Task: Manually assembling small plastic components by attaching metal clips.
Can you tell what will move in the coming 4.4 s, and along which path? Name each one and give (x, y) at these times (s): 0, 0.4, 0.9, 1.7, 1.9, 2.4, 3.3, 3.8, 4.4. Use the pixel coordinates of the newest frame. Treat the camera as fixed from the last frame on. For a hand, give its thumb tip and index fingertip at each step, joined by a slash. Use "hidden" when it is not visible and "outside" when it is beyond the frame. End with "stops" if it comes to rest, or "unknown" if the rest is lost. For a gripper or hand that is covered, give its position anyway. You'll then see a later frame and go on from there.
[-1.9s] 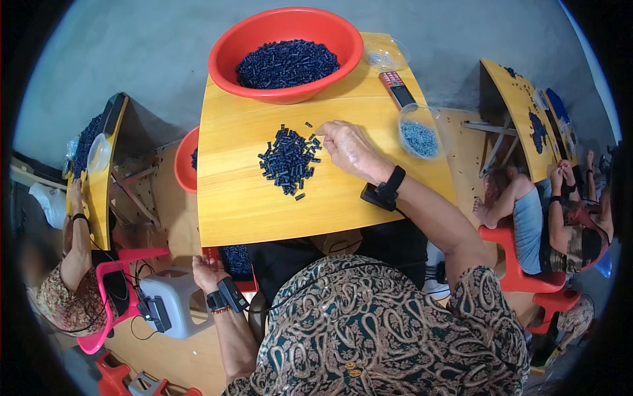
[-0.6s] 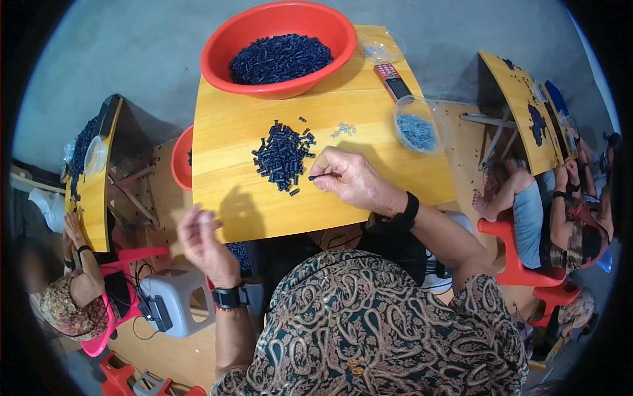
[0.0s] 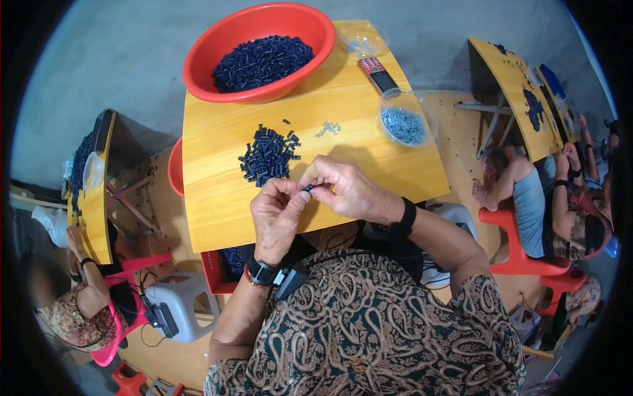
dark blue plastic tube piece: (308, 188) (295, 190) (307, 201) (299, 196) stops
right hand: (313, 192)/(309, 183) (333, 158)/(328, 149) (333, 138)/(329, 134) (312, 166)/(310, 165) (307, 184)/(304, 184) (309, 188)/(304, 187) (313, 180)/(308, 178) (307, 192)/(300, 188) (305, 192)/(299, 190)

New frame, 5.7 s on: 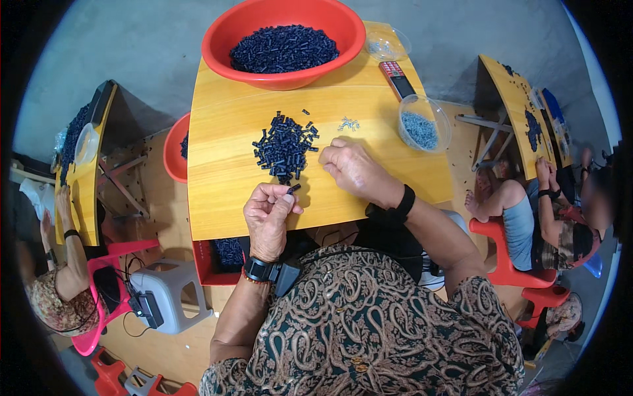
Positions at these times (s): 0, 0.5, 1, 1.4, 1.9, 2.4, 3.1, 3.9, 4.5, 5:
dark blue plastic tube piece: (290, 191) (291, 190) (291, 190) (296, 188) (304, 191) (304, 192) (289, 201) (273, 189) stops
right hand: (331, 165)/(331, 164) (340, 164)/(337, 161) (338, 177)/(339, 175) (319, 184)/(316, 180) (315, 186)/(311, 184) (317, 190)/(314, 187) (321, 184)/(315, 183) (323, 154)/(315, 150) (331, 155)/(324, 154) (333, 143)/(327, 143)

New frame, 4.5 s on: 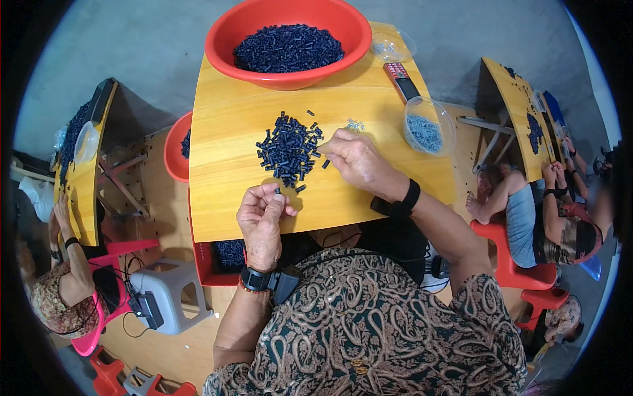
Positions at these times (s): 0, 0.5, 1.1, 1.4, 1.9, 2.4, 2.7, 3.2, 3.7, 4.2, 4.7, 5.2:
dark blue plastic tube piece: (277, 191) (278, 192) (279, 192) (280, 192) (279, 192) (279, 192) (292, 186) (308, 180) (324, 176) (332, 174) (336, 176) (335, 166)
small dark blue plastic cap piece: hidden hidden hidden hidden (320, 141) (320, 148) (319, 165) (324, 170) (331, 169) (336, 166) hidden hidden
right hand: (334, 157)/(327, 156) (336, 145)/(330, 145) (325, 141)/(320, 139) (324, 141)/(324, 138) (326, 143)/(323, 137) (327, 147)/(325, 146) (328, 164)/(320, 162) (333, 165)/(326, 163) (338, 163)/(333, 159) (346, 166)/(346, 167) (345, 178)/(341, 171) (338, 183)/(331, 154)

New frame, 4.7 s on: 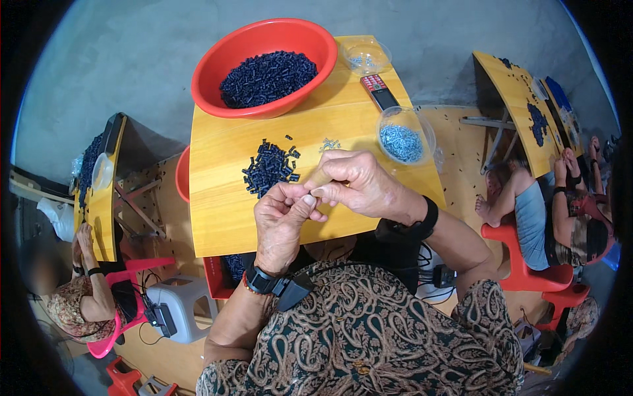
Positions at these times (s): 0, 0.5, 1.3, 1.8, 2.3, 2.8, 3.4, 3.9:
dark blue plastic tube piece: (312, 194) (311, 185) (239, 209) (206, 221) hidden hidden hidden hidden
dark blue plastic tube piece: (308, 184) (308, 184) (308, 184) (308, 184) (309, 184) (292, 210) (284, 203) (314, 214)
left hand: (309, 195)/(308, 194) (301, 190)/(305, 186) (296, 213)/(297, 213) (208, 226)/(209, 226) (182, 270)/(186, 269) (201, 263)/(202, 263) (224, 219)/(223, 210) (316, 220)/(313, 216)
right hand: (318, 195)/(314, 189) (315, 200)/(305, 174) (306, 225)/(310, 211) (323, 188)/(320, 181) (324, 186)/(321, 180) (314, 206)/(311, 203) (301, 203)/(298, 192) (323, 215)/(321, 208)

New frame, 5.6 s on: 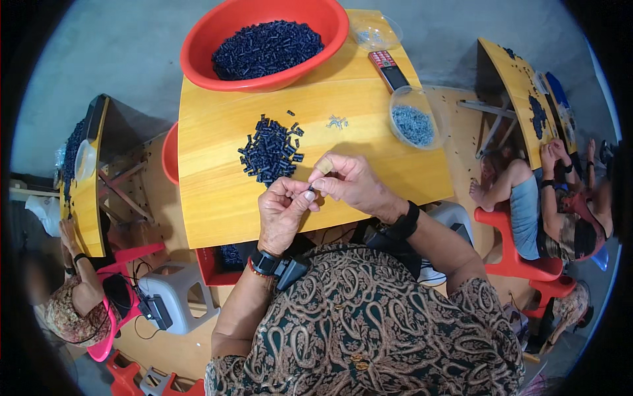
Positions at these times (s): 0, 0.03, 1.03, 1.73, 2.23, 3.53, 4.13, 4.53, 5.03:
right hand: (317, 184)/(317, 184) (317, 185)/(317, 185) (316, 149)/(311, 147) (320, 136)/(318, 133) (320, 150)/(319, 147) (316, 174)/(312, 172) (314, 176)/(312, 177) (315, 185)/(312, 182) (311, 196)/(306, 173)

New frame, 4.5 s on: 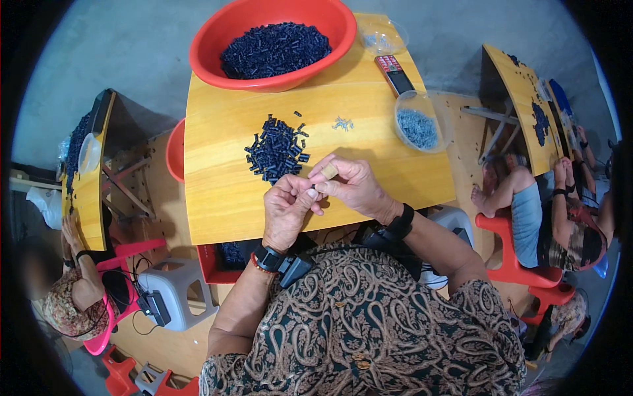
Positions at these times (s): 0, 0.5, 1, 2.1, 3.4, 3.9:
dark blue plastic tube piece: hidden hidden hidden hidden (302, 191) (318, 188)
left hand: (313, 190)/(311, 188) (308, 186)/(308, 184) (316, 190)/(318, 193) (181, 228)/(186, 229) (297, 189)/(295, 186) (320, 192)/(318, 186)
right hand: (319, 186)/(316, 183) (315, 196)/(311, 173) (320, 199)/(324, 192) (314, 153)/(315, 152) (313, 190)/(312, 190) (339, 129)/(343, 131)

